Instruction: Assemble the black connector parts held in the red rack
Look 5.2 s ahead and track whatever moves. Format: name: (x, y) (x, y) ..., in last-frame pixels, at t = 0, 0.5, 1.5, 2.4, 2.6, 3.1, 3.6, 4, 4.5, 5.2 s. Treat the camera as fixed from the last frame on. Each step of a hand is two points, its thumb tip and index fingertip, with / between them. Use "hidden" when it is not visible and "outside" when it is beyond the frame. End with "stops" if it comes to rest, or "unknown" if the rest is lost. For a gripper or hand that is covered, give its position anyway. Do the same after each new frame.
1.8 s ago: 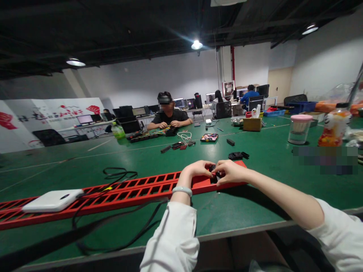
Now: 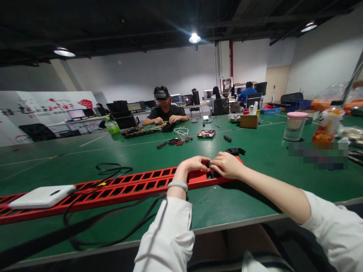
black connector block: hidden hidden (221, 152) (215, 168) (216, 169) (216, 171) stops
right hand: (213, 168)/(212, 167) (227, 155)/(226, 152) (223, 155)/(217, 149) (218, 176)/(213, 166) (217, 177)/(213, 167) (217, 180)/(213, 170) (216, 180)/(212, 171) (217, 178)/(212, 171) (217, 177)/(213, 173) (223, 161)/(219, 161)

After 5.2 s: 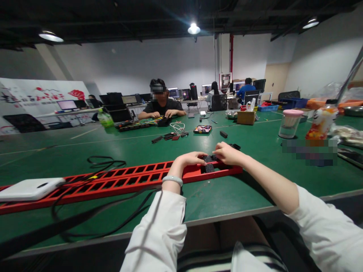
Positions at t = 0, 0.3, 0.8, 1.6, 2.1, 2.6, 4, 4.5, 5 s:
black connector block: hidden hidden (228, 149) (218, 156) (216, 163) (215, 165) stops
right hand: (218, 156)/(213, 157) (228, 149)/(223, 148) (228, 150)/(226, 149) (220, 159)/(218, 155) (217, 171)/(212, 162) (218, 173)/(212, 164) (217, 169)/(211, 167) unknown

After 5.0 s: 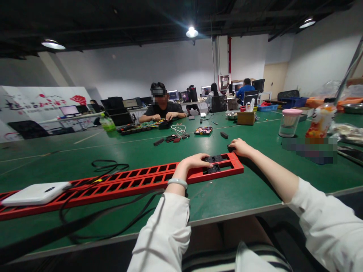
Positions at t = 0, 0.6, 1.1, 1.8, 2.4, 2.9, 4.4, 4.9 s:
black connector block: hidden (231, 148) (230, 148) (228, 142) (220, 153) (219, 159) (217, 161) (217, 162)
left hand: (212, 167)/(213, 160) (221, 165)/(214, 158) (222, 165)/(216, 158) (222, 162)/(215, 157) (220, 158)/(213, 154) (217, 157)/(214, 154) stops
right hand: (234, 151)/(229, 148) (234, 151)/(229, 146) (231, 152)/(226, 147) (228, 147)/(224, 138) (220, 159)/(218, 151) (221, 165)/(216, 157) (220, 166)/(218, 163) (218, 162)/(219, 165)

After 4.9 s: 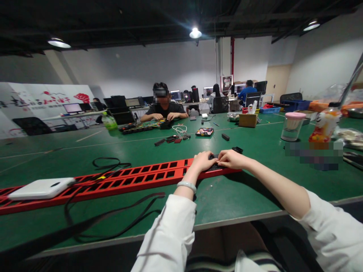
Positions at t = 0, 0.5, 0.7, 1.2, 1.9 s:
right hand: (219, 164)/(220, 168) (220, 164)/(222, 169) (219, 164)/(221, 168) (231, 153)/(225, 151) (239, 154)/(230, 151)

